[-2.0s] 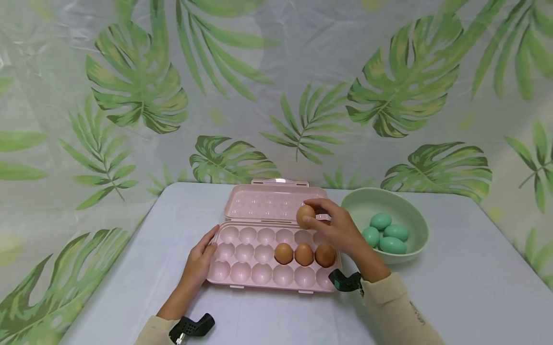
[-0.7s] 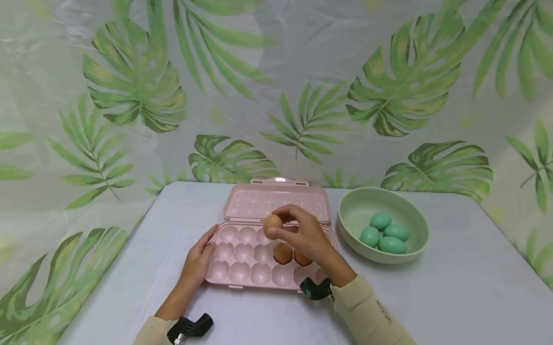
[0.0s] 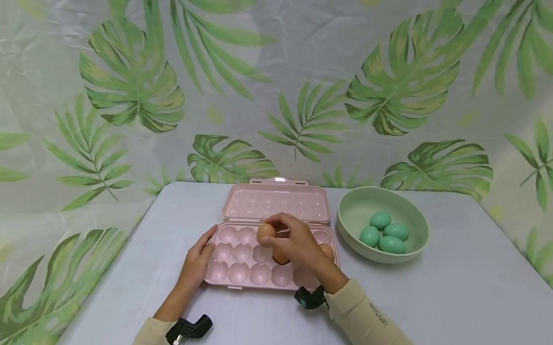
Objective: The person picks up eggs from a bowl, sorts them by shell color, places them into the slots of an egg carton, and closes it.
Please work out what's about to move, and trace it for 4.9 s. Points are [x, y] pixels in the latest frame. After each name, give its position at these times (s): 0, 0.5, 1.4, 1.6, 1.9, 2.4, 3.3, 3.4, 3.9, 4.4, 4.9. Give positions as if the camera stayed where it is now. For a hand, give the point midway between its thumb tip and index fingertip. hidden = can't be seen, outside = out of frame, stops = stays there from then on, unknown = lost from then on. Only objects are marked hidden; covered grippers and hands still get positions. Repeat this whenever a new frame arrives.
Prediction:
brown egg: [266, 234] [263, 239] [262, 244] [263, 245] [263, 246] [262, 249] stops
right hand: [267, 230] [265, 235] [264, 240] [264, 241] [264, 242] [264, 243] [265, 245] [266, 244] [272, 236] [282, 224] [294, 221]

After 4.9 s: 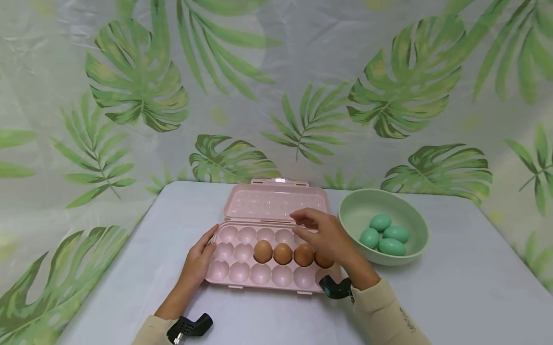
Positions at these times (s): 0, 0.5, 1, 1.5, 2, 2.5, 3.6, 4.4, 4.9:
green egg: [392, 247] [392, 247] [392, 247] [392, 247] [392, 247] [392, 247] [392, 247] [379, 244] [379, 244]
right hand: [295, 222] [312, 218] [335, 220] [360, 217] [376, 217] [382, 223] [382, 233] [376, 244] [376, 245]

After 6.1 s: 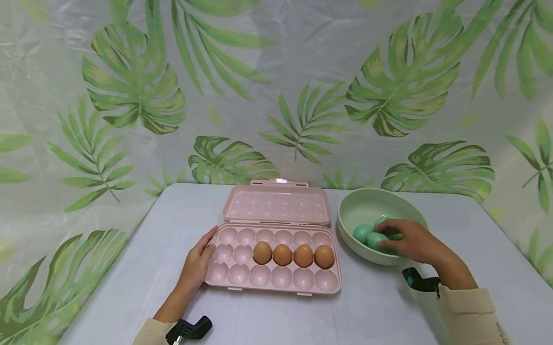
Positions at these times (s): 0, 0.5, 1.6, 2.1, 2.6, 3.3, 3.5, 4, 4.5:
green egg: [378, 241] [376, 237] [362, 230] [347, 242] [340, 250] [333, 258] [331, 262] [330, 267] [328, 272]
right hand: [377, 238] [374, 232] [363, 225] [349, 237] [340, 246] [334, 254] [333, 258] [331, 263] [330, 268]

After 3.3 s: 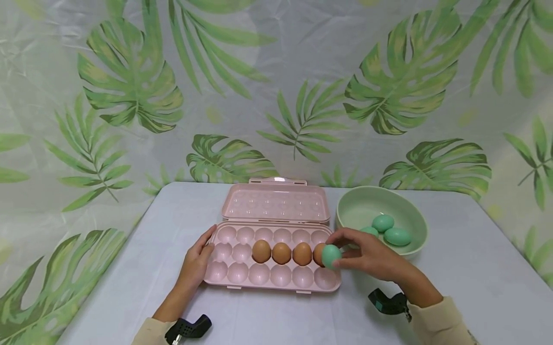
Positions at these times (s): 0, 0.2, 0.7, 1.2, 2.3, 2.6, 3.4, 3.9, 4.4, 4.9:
green egg: [332, 256] [330, 260] [329, 265] [327, 270] [325, 275] stops
right hand: [333, 253] [332, 256] [330, 261] [329, 266] [335, 262] [348, 247] [370, 230] [375, 229] [374, 231] [372, 234]

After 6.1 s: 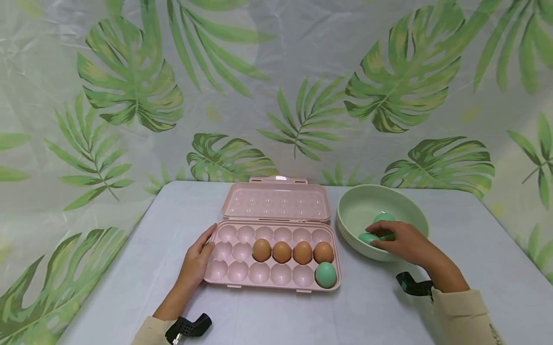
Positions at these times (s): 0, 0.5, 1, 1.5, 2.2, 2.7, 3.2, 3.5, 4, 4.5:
green egg: [371, 239] [370, 239] [371, 240] [372, 240] [371, 239] [371, 236] [370, 231] [367, 228] [362, 226] [354, 226]
right hand: [370, 236] [369, 238] [368, 239] [369, 240] [370, 238] [371, 234] [370, 228] [368, 225] [364, 222] [357, 223]

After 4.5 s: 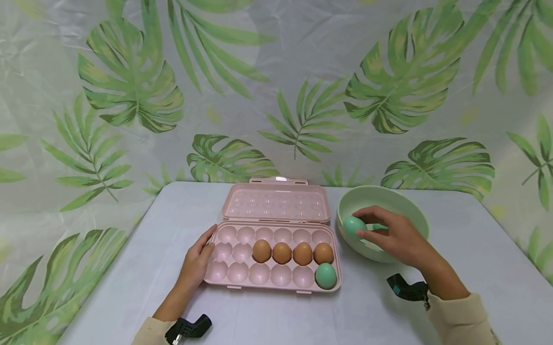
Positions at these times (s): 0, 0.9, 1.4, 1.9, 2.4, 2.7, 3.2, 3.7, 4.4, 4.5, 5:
green egg: [354, 227] [339, 232] [332, 237] [323, 245] [316, 251] [311, 256] [308, 262] [307, 267] [304, 273] stops
right hand: [357, 223] [342, 227] [332, 233] [323, 241] [316, 248] [312, 253] [310, 261] [309, 265] [307, 270] stops

